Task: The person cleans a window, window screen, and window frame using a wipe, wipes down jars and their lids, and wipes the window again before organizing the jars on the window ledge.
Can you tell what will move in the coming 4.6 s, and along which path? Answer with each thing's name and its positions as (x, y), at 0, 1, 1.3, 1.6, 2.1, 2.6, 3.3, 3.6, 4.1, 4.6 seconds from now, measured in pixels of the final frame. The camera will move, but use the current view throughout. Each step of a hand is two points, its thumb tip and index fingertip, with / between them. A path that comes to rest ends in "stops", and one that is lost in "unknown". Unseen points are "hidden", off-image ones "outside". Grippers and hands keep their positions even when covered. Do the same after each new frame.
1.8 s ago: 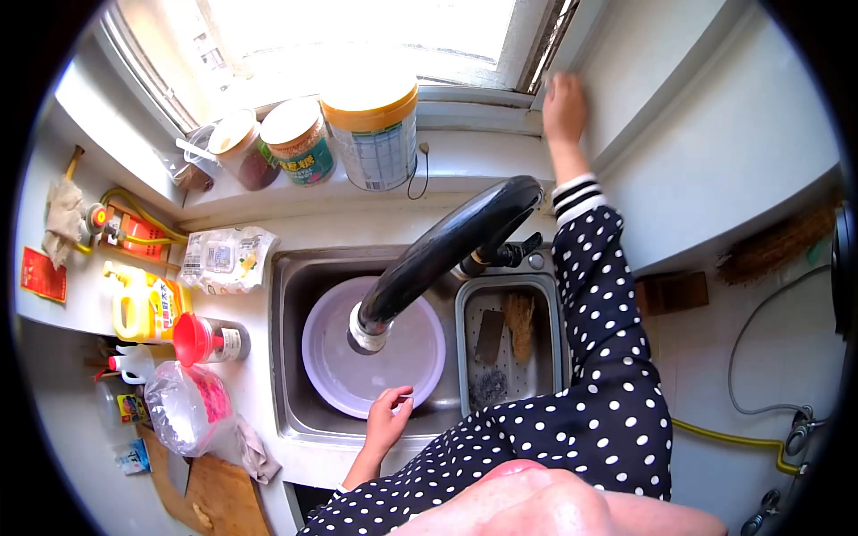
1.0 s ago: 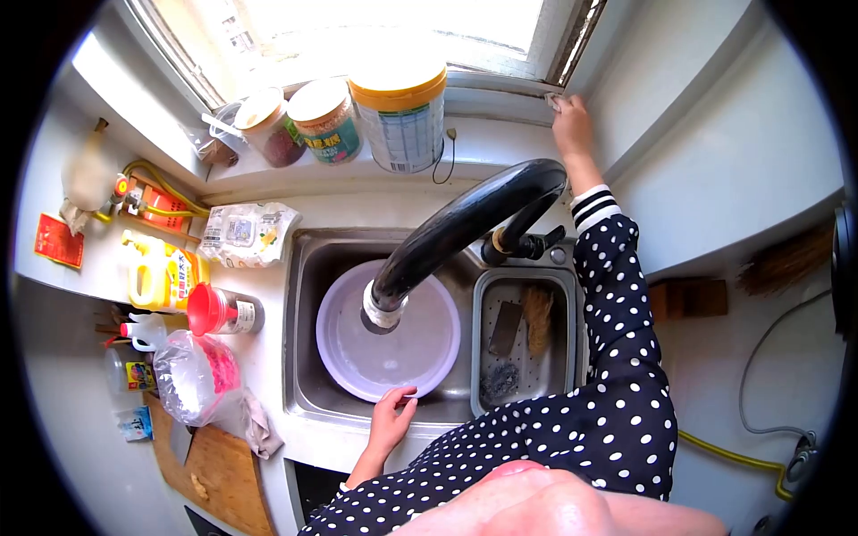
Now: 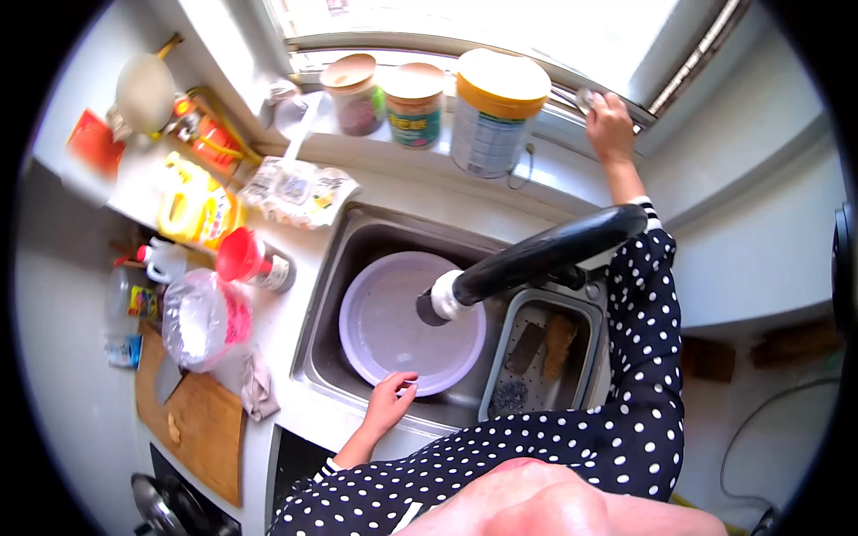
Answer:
crumpled white wipe: (585, 99) (611, 74) (616, 60) (619, 55) (618, 57) (615, 65) (581, 116) (576, 129) (578, 121) (571, 170)
roll-up window screen with grey bar and pull cord: (476, 56) (475, 13) outside outside (504, 1) (491, 7) (473, 65) (461, 78) (467, 70) (466, 71)
left hand: (415, 387)/(416, 377) (334, 224)/(336, 193) (366, 123)/(371, 97) (405, 41)/(409, 16) (428, 4)/outside (414, 18)/(432, 2) (437, 73)/(431, 74) (449, 54)/(443, 53) stops
right hand: (593, 105)/(594, 97) (621, 84)/(619, 79) (627, 65)/(623, 66) (630, 61)/(625, 62) (631, 60)/(625, 60) (627, 71)/(624, 60) (594, 124)/(590, 111) (587, 137)/(582, 122) (587, 127)/(583, 118) (584, 164)/(580, 160)

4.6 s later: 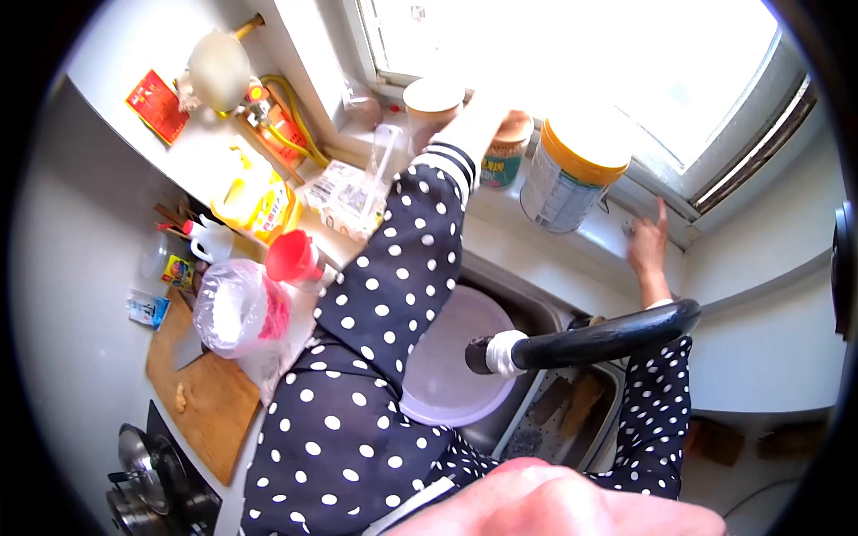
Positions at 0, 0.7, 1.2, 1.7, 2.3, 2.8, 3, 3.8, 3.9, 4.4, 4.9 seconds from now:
crumpled white wipe: (630, 229) (645, 204) (650, 203) (649, 199) (679, 193) (697, 230) (694, 240) (686, 262) (686, 262) (733, 187) hidden
roll-up window screen with grey bar and pull cord: (547, 114) (566, 127) (574, 131) (581, 132) (582, 84) (586, 42) (590, 35) (599, 16) (599, 12) (593, 1) outside
right hand: (644, 225)/(640, 221) (653, 211)/(653, 202) (655, 210)/(653, 200) (656, 205)/(653, 194) (688, 197)/(688, 187) (707, 236)/(708, 216) (703, 245)/(700, 231) (694, 250)/(690, 262) (694, 251)/(691, 261) (735, 173)/(751, 146) (739, 137)/(745, 103)

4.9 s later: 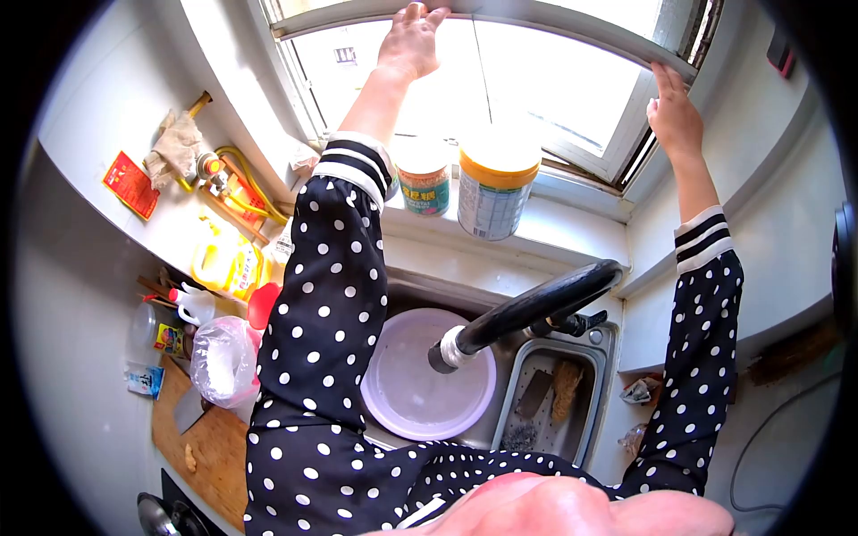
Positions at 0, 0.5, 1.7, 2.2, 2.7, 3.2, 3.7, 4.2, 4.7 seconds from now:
roll-up window screen with grey bar and pull cord: (493, 8) (476, 42) (472, 136) (470, 140) (493, 144) (466, 136) stops
large tin with yellow lid: (496, 182) (496, 182) (496, 182) (496, 182) (496, 182) (496, 182) (506, 171) (555, 176) (552, 184)
left hand: (414, 48)/(437, 9) (430, 82)/(444, 45) (453, 132)/(447, 125) (445, 139)/(438, 133) (441, 132)/(434, 125) (416, 128)/(406, 123) (512, 213)/(450, 169) (551, 230)/(502, 175) (495, 175)/(485, 159)
right hand: (660, 99)/(657, 63) (648, 128)/(633, 93) (610, 203)/(595, 171) (610, 207)/(595, 176) (613, 204)/(598, 177) (610, 207)/(594, 174) (609, 208)/(597, 174) (610, 208)/(599, 184) (610, 208)/(598, 184)

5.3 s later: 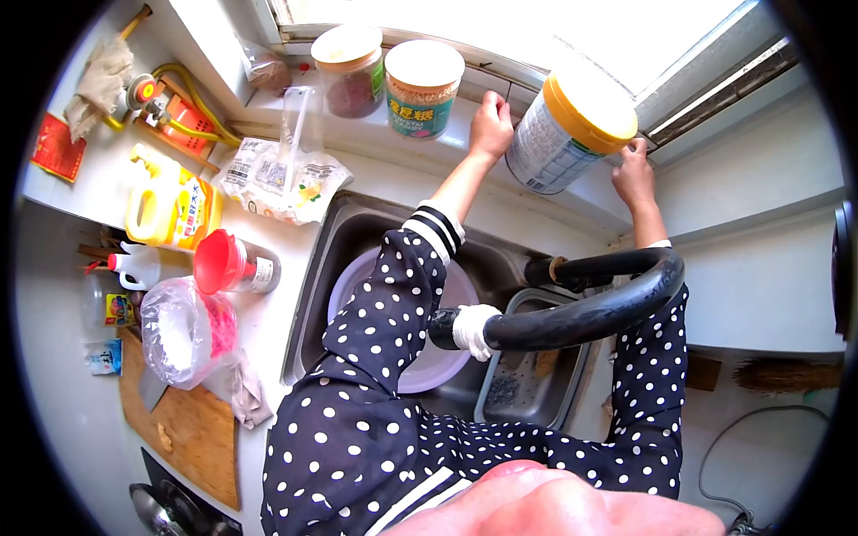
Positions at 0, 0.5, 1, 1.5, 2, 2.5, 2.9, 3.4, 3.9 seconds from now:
roll-up window screen with grey bar and pull cord: (476, 59) (476, 58) (478, 60) (494, 64) (496, 64) (489, 44) (494, 29) (521, 28) (541, 9)
left hand: (507, 104)/(501, 104) (498, 123)/(496, 124) (495, 107)/(485, 93) (499, 85)/(500, 82) (493, 92)/(502, 82) (506, 74)/(503, 70) (518, 65)/(517, 57) (497, 68)/(514, 42) (503, 43)/(526, 20)
right hand: (622, 167)/(616, 143) (623, 167)/(617, 143) (624, 167)/(617, 142) (627, 166)/(617, 134) (624, 166)/(619, 141) (637, 160)/(630, 125) (646, 149)/(640, 117) (656, 158)/(653, 117) (662, 154)/(655, 116)

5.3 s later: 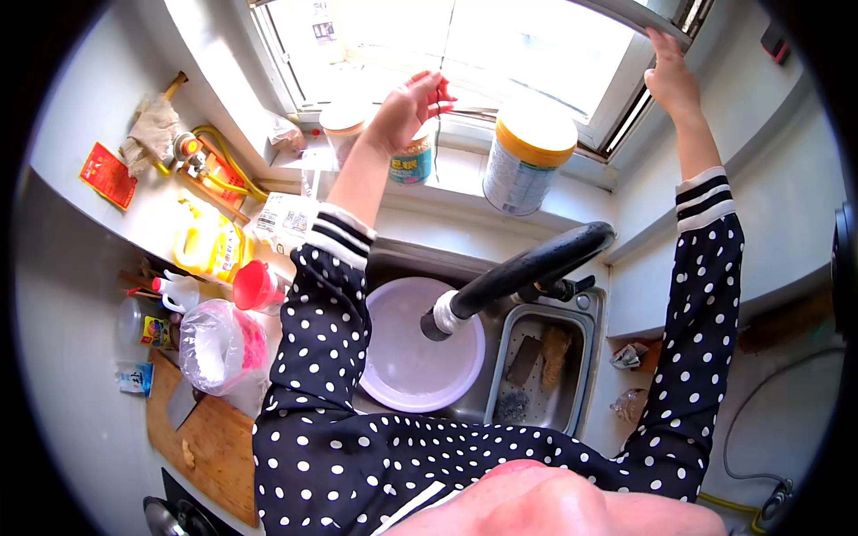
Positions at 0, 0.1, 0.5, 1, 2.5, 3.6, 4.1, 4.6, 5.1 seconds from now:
roll-up window screen with grey bar and pull cord: (610, 7) outside outside outside hidden outside outside outside outside
left hand: (436, 74)/(446, 85) (434, 90)/(448, 98) (431, 171)/(448, 173) (419, 207)/(436, 215) (409, 212)/(422, 213) (429, 204)/(426, 203) (452, 189)/(441, 186) outside outside
right hand: (655, 66)/(650, 28) (658, 58)/(652, 19) (671, 43)/(662, 1) (674, 33)/outside (666, 32)/outside (679, 28)/outside stops

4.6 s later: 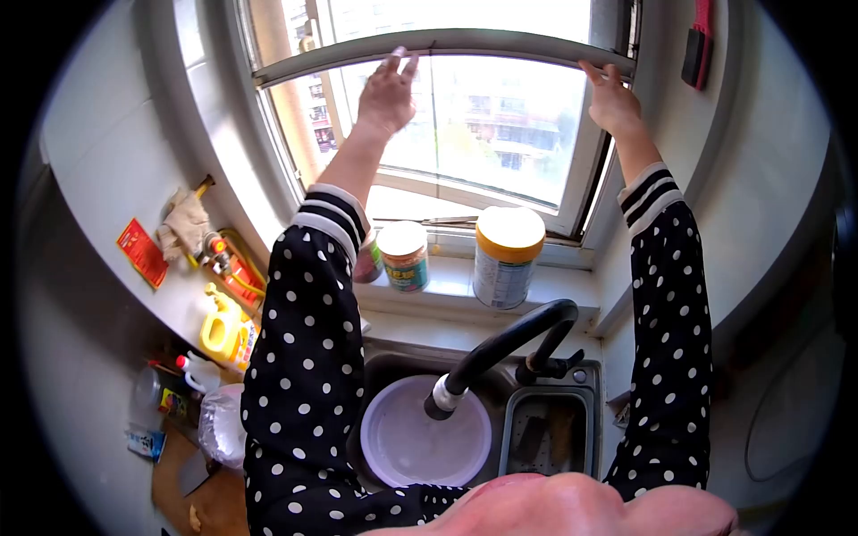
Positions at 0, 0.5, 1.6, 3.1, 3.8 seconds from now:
roll-up window screen with grey bar and pull cord: (436, 42) (441, 45) (439, 138) (455, 185) (448, 184)
left hand: (410, 95)/(413, 57) (394, 81)/(406, 49) (411, 173)/(416, 145) (421, 207)/(424, 193) (441, 221)/(439, 215)
right hand: (609, 101)/(587, 59) (610, 101)/(586, 60) (589, 191)/(565, 151) (574, 237)/(555, 202) (575, 234)/(556, 200)

